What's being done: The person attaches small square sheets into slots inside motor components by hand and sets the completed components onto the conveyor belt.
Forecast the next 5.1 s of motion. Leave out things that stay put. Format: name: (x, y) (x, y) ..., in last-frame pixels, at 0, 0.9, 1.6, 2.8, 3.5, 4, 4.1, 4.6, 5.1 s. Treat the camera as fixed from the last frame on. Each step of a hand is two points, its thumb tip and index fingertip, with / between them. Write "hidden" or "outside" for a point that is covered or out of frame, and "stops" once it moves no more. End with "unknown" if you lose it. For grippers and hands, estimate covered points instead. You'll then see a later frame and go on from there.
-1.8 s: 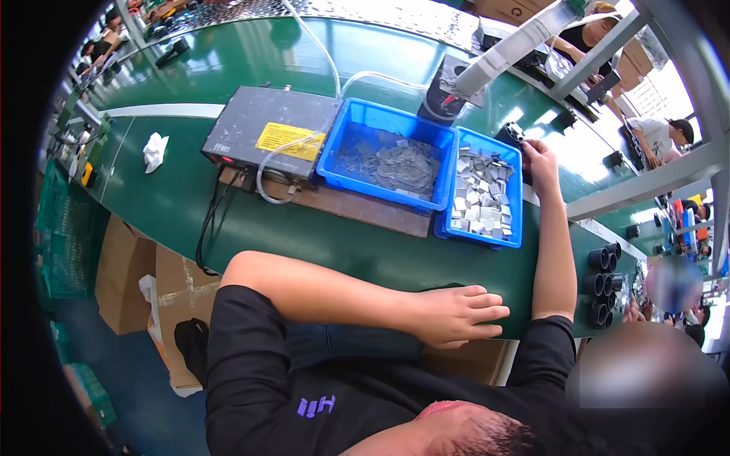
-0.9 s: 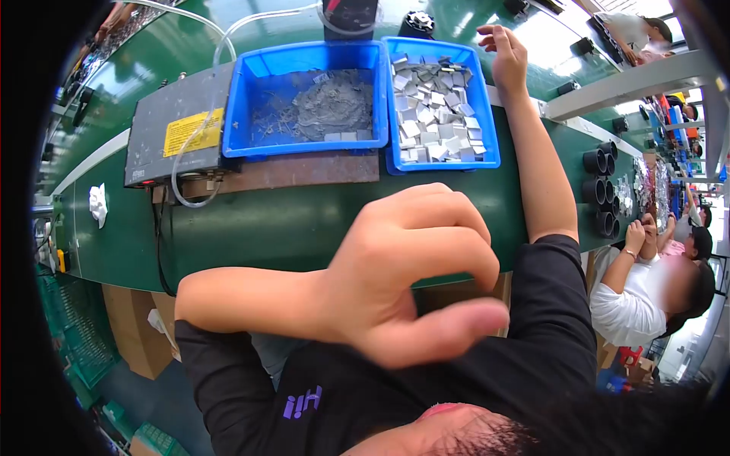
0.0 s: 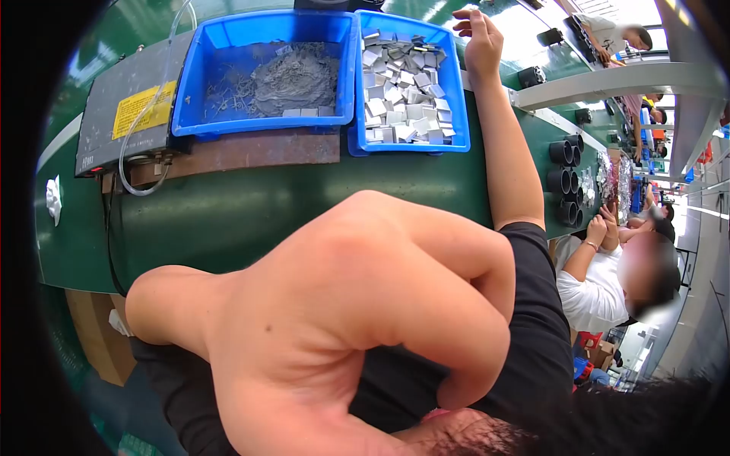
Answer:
black cylindrical motor component: hidden hidden hidden (356, 53) (333, 40) outside outside outside outside
left hand: (469, 432)/(431, 405) outside/(421, 407) (471, 237)/(474, 229) (363, 98)/(367, 25) (347, 74)/(338, 15) (337, 30)/outside (339, 28)/outside (343, 24)/outside (308, 29)/outside
right hand: (471, 13)/(449, 15) (473, 15)/(451, 15) (506, 64)/(503, 58) (414, 77)/(416, 45) (398, 79)/(389, 43) (406, 70)/(387, 42) (411, 71)/(386, 47) (414, 79)/(385, 63) (415, 106)/(402, 90)

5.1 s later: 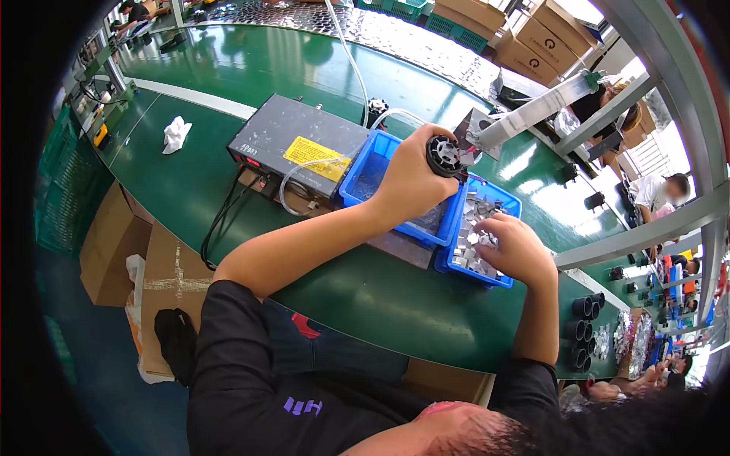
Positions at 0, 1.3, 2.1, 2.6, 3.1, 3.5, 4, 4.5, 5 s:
black cylindrical motor component: (444, 156) (476, 242) (476, 231) (472, 241) (471, 240) (468, 226) (452, 169) (458, 164) (489, 197)
left hand: (451, 183)/(454, 143) (463, 265)/(483, 235) (470, 258)/(485, 227) (465, 254)/(478, 230) (463, 251)/(476, 223) (466, 251)/(473, 214) (456, 193)/(457, 155) (462, 188)/(465, 149) (477, 238)/(472, 185)
right hand: (486, 249)/(481, 236) (503, 224)/(504, 214) (491, 251)/(497, 218) (475, 247)/(487, 220) (470, 242)/(482, 216) (475, 213)/(474, 201) (467, 213)/(472, 183) (475, 213)/(480, 180) (510, 194)/(502, 187)

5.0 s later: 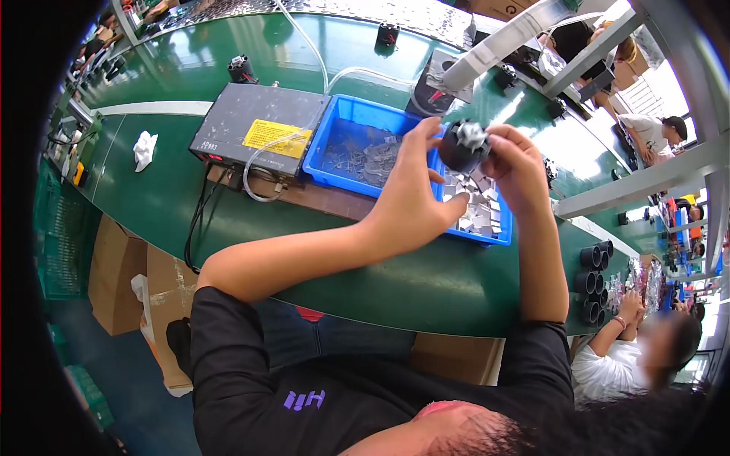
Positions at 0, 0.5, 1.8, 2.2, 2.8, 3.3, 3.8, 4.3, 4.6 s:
black cylindrical motor component: (464, 146) (314, 78) stops
black cylindrical motor component: (549, 171) hidden (450, 173) (422, 126) (428, 108) (415, 106) (399, 101) (391, 103) (416, 157)
left hand: (460, 195)/(446, 135) (468, 246)/(494, 206) (453, 201)/(463, 144) (435, 160)/(434, 115) (447, 143)/(432, 85) (432, 138)/(425, 86) (413, 131)/(414, 83) (401, 123)/(407, 78) (428, 155)/(441, 120)
right hand: (494, 141)/(484, 134) (512, 140)/(508, 136) (453, 205)/(454, 169) (452, 184)/(452, 137) (445, 185)/(454, 116) (468, 160)/(466, 137) (461, 197)/(461, 186) (460, 200)/(459, 192) (472, 192)/(472, 185)

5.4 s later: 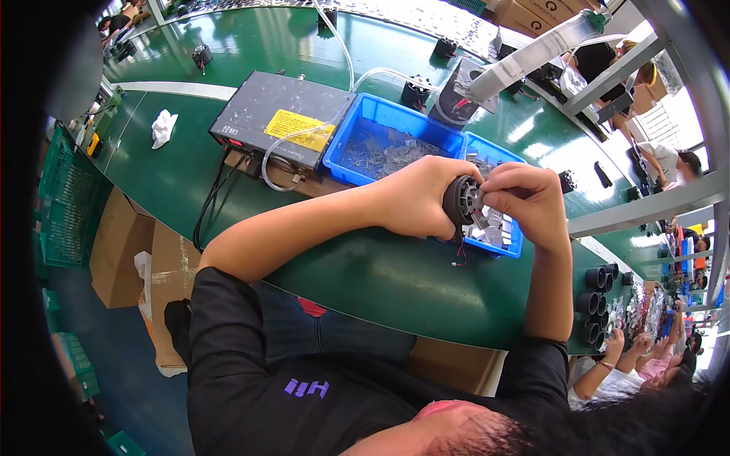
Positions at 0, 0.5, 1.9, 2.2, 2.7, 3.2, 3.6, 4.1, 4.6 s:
black cylindrical motor component: (462, 201) (453, 221) (435, 123) (440, 121) (441, 132) (521, 155) (545, 153) stops
black cylindrical motor component: (566, 182) (566, 182) (566, 182) (566, 182) (566, 182) (566, 182) (566, 182) (516, 146) (488, 217)
left hand: (450, 229)/(471, 201) (434, 243)/(458, 222) (449, 155)/(448, 117) (452, 152)/(455, 107) (455, 167)/(455, 119) (473, 221)/(492, 182) (480, 256)/(483, 258) (468, 275)/(466, 279) (477, 240)/(511, 198)
right hand: (484, 199)/(487, 187) (462, 227)/(467, 194) (481, 166)/(475, 153) (489, 167)/(482, 152) (484, 166)/(478, 149) (531, 142)/(523, 137) (564, 169)/(567, 165) (513, 160)/(509, 139) (510, 245)/(516, 249)

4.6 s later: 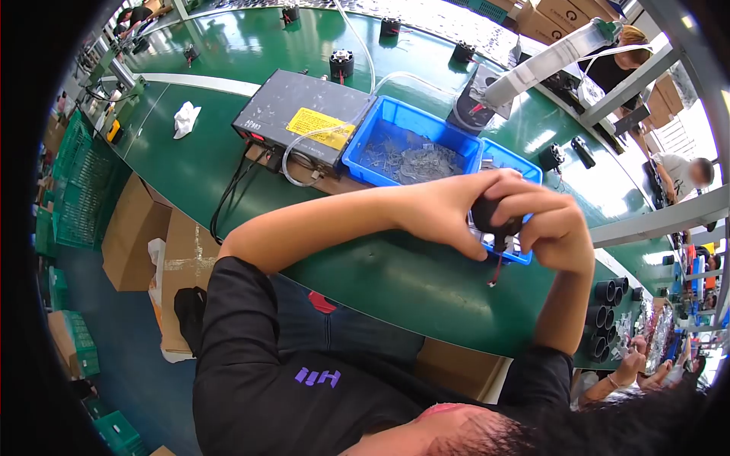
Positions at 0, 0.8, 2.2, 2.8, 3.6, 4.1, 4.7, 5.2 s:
black cylindrical motor component: (494, 214) (463, 165) (411, 103) (399, 109) (469, 217) (461, 230) (406, 188) (418, 183)
left hand: (487, 243)/(523, 203) (466, 189)/(478, 147) (452, 138)/(452, 95) (448, 135)/(446, 97) (468, 246)/(490, 215) (459, 249)/(484, 224) (474, 210)/(489, 173) (470, 198)/(486, 171)
right hand: (520, 250)/(525, 253) (477, 201)/(483, 173) (493, 209)/(491, 192) (494, 216)/(493, 208) (498, 208)/(500, 197) (482, 225)/(488, 209) (495, 195)/(496, 158) (484, 207)/(503, 178)

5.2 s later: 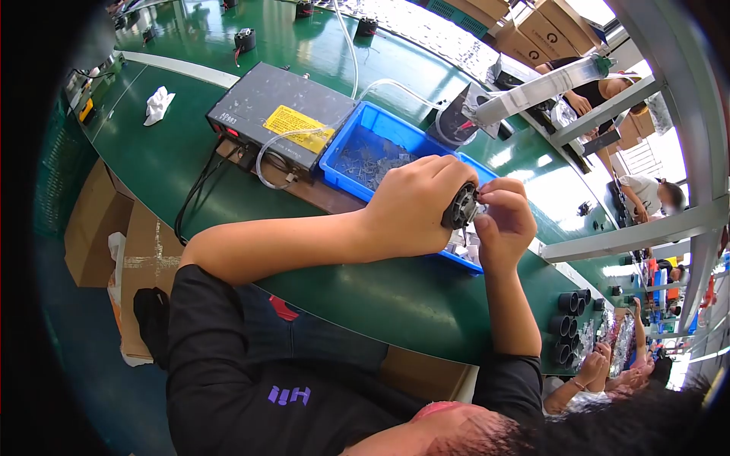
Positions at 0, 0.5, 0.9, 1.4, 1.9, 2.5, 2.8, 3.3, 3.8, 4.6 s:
black cylindrical motor component: (460, 206) (469, 203) (469, 205) (469, 202) (455, 202) (449, 144) (450, 139) (450, 139) (455, 197) (461, 204)
left hand: (449, 212)/(469, 187) (454, 199)/(470, 181) (455, 197)/(468, 183) (451, 198)/(468, 185) (443, 199)/(460, 176) (451, 173)/(458, 131) (453, 170)/(458, 126) (454, 168)/(459, 125) (445, 208)/(465, 179) (439, 202)/(467, 184)
right hand: (464, 222)/(484, 195) (456, 222)/(476, 209) (453, 221)/(469, 215) (453, 220)/(466, 216) (457, 209)/(464, 202) (471, 189)/(467, 164) (468, 191)/(468, 162) (467, 192)/(466, 162) (458, 212)/(476, 180) (457, 220)/(471, 201)

